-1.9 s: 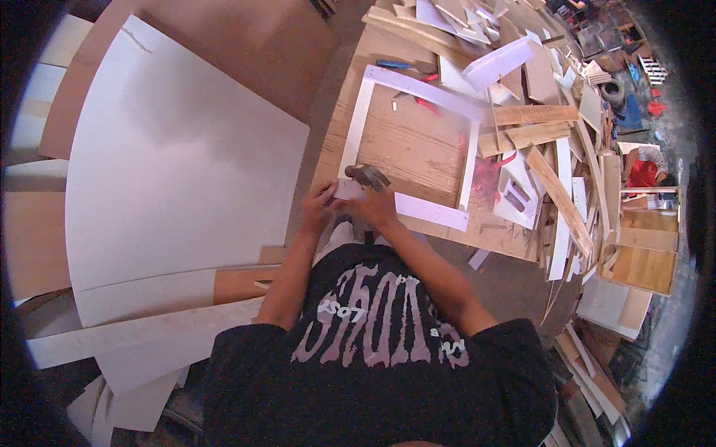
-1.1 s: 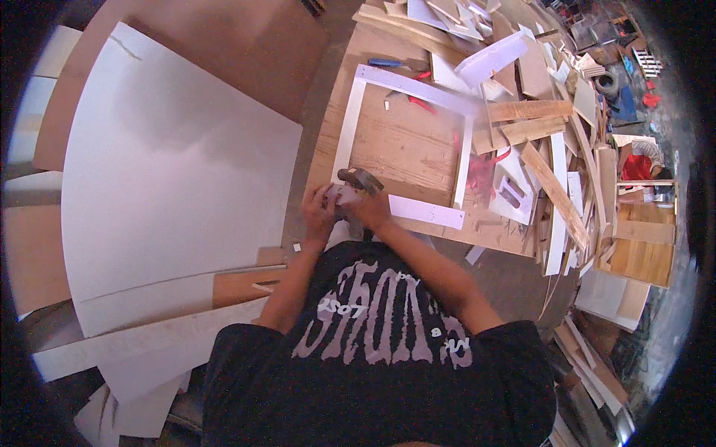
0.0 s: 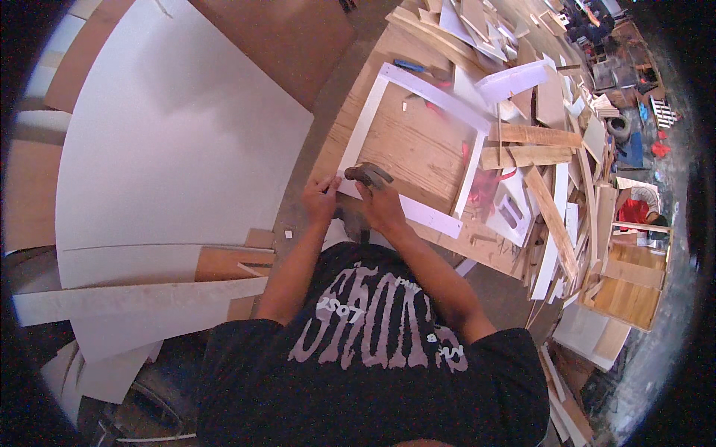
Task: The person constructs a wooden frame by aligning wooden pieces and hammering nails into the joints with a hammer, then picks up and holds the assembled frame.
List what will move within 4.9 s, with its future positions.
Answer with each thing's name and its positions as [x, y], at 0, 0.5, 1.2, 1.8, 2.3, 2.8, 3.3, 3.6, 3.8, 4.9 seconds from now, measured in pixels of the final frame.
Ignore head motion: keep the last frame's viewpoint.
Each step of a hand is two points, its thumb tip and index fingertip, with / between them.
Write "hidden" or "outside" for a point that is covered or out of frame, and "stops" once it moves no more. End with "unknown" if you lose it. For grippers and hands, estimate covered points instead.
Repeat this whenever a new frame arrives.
claw hammer: [370, 178] [369, 165] [366, 164] [369, 183] [368, 183] [373, 183] [370, 186] [369, 188] [365, 185] [355, 202]
right hand: [359, 185]/[357, 175] [348, 181]/[354, 170] [345, 181]/[353, 166] [358, 188]/[358, 176] [356, 189]/[357, 176] [359, 188]/[360, 173] [356, 192]/[357, 177] [355, 194]/[353, 178] [355, 194]/[354, 179] [352, 212]/[361, 201]

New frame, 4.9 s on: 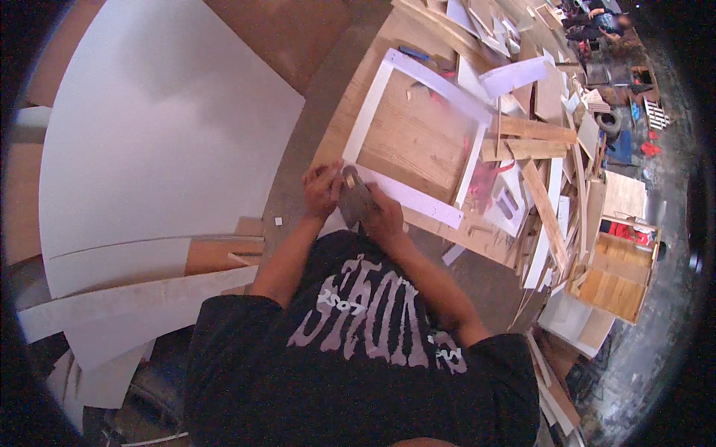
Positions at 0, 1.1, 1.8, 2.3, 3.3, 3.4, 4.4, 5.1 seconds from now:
claw hammer: [357, 193] [368, 192] [353, 191] [377, 188] [374, 188] [372, 188] [359, 190] [373, 181]
right hand: [354, 204]/[363, 192] [356, 200]/[360, 185] [361, 203]/[362, 190] [361, 198]/[371, 185] [354, 200]/[357, 183] [354, 201]/[357, 183] [356, 198]/[362, 188] [355, 193]/[362, 173]

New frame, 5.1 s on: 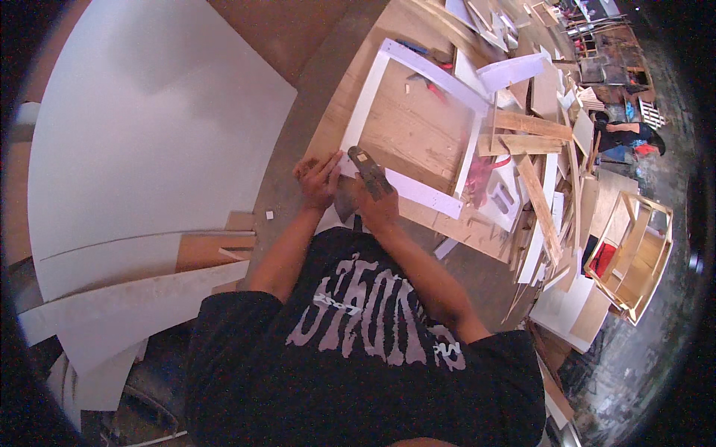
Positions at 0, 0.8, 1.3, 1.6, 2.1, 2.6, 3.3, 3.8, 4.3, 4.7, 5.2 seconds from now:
claw hammer: [370, 173] [445, 182] [460, 169] [456, 179] [482, 183] [443, 189] [407, 192] [407, 182] [404, 182] [406, 182] [412, 170]
white rectangular wooden frame: [415, 126] [418, 123] [406, 124] [405, 131] [442, 137] [447, 133] [450, 138] [446, 140] stops
left hand: [338, 166]/[339, 153] [347, 163]/[334, 144] [339, 146]/[323, 137] [332, 157]/[321, 148] [377, 148]/[363, 132] [366, 173]/[372, 148] [379, 175]/[385, 148] [384, 172]/[388, 144] stops
right hand: [352, 185]/[359, 165] [432, 182]/[443, 175] [448, 178]/[464, 176] [451, 191]/[464, 187] [475, 191]/[484, 191] [437, 187]/[434, 174] [395, 191]/[397, 185] [395, 183]/[401, 175] [392, 181]/[396, 175] [390, 179]/[393, 175] [395, 178]/[400, 172]

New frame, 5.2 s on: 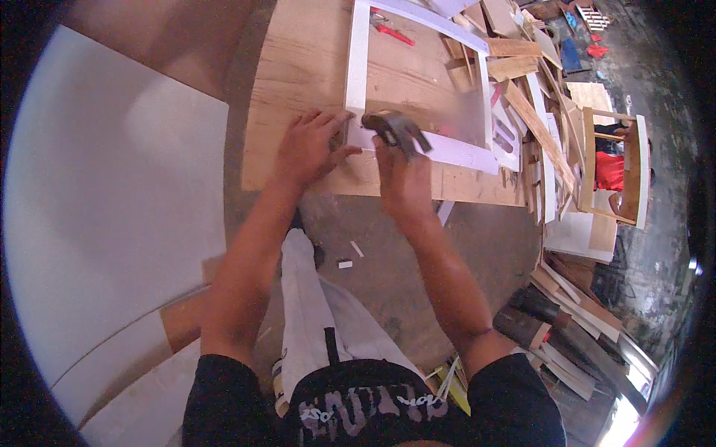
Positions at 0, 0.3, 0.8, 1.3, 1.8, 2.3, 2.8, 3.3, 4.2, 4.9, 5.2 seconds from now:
claw hammer: [397, 134] [400, 133] [393, 130] [391, 130] [402, 129] [373, 138] [420, 208] [433, 168] [496, 147] [494, 154] [494, 154]
white rectangular wooden frame: [422, 83] [422, 82] [422, 82] [425, 83] [423, 82] [425, 80] [426, 83] [412, 85] [438, 82] stops
left hand: [355, 148]/[344, 111] [356, 151]/[345, 114] [356, 149]/[343, 113] [358, 150]/[349, 112] [352, 147]/[345, 110] [348, 154]/[344, 116] [350, 153]/[330, 142] [324, 137]/[308, 137] [476, 187]/[470, 180] [452, 196]/[449, 186] [448, 197]/[444, 188]
right hand: [378, 152]/[381, 142] [377, 147]/[377, 132] [372, 156]/[374, 143] [376, 150]/[377, 133] [386, 132]/[388, 120] [361, 150]/[367, 145] [405, 209]/[419, 193] [431, 181]/[438, 175] [494, 157]/[500, 150] [480, 195]/[478, 187] [475, 200]/[475, 190]

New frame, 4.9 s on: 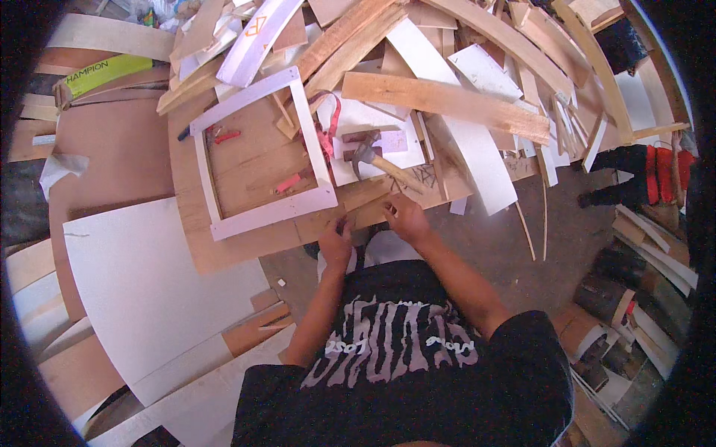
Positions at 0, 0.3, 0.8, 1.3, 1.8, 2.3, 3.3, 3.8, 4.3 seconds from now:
claw hammer: [378, 162] [378, 162] [378, 162] [378, 162] [378, 162] [377, 162] [297, 195] [263, 207] [234, 226]
small metal nail: hidden hidden hidden [392, 201] [382, 200] [357, 211] [223, 234] stops
left hand: [348, 224]/[343, 216] [347, 226]/[342, 218] [383, 208]/[382, 198] [376, 212]/[368, 195] [379, 215]/[377, 200] [362, 211]/[361, 205] [224, 233]/[221, 230] [233, 234]/[228, 231] [231, 233]/[226, 232]
right hand: [383, 210]/[384, 201] [359, 226]/[355, 215] [404, 197]/[407, 189] [391, 202]/[392, 197] [386, 204]/[398, 198] [394, 175]/[401, 164] [297, 206]/[309, 201] [264, 220]/[275, 220] [233, 241]/[251, 245]

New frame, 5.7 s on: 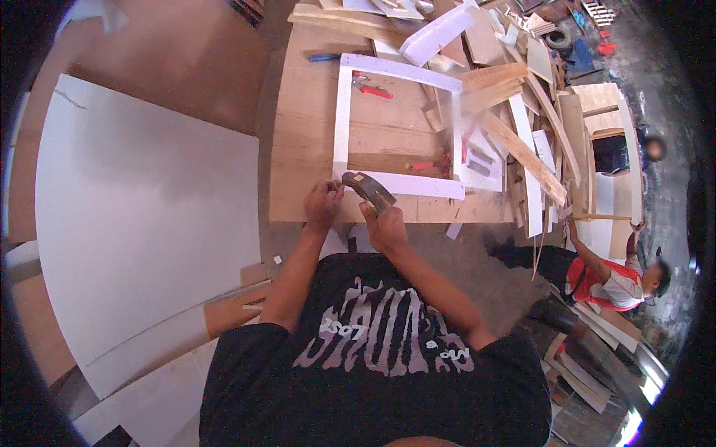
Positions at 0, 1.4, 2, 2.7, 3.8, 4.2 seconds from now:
claw hammer: [370, 192] [361, 188] [370, 191] [368, 184] [349, 189] [360, 186]
left hand: [342, 190]/[335, 187] [333, 193]/[334, 175] [324, 198]/[333, 174] stops

